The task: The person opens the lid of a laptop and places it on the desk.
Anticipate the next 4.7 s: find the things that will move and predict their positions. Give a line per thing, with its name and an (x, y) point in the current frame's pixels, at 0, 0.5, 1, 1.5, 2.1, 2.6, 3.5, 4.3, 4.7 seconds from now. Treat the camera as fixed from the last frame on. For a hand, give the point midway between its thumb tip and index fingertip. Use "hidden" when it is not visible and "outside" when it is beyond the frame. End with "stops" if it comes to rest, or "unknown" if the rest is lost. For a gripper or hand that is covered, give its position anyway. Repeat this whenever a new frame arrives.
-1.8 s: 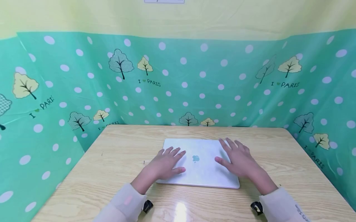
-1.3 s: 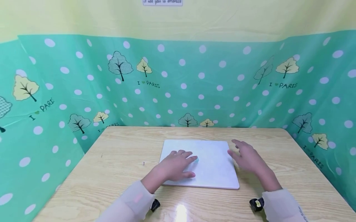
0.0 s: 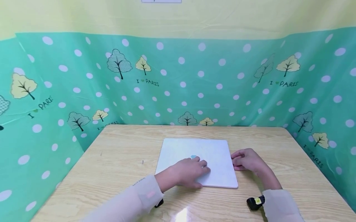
left hand: (204, 181) (202, 182) (200, 183) (198, 183) (198, 184) (199, 182) (201, 179) (199, 169) (200, 163)

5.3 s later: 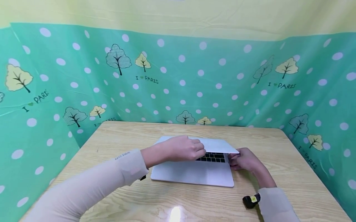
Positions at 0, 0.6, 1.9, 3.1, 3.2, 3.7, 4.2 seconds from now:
silver laptop: (195, 160) (194, 159) (193, 152) (193, 146) stops
left hand: (198, 153) (197, 144) (199, 123) (199, 108) (199, 107) (197, 104) (196, 100)

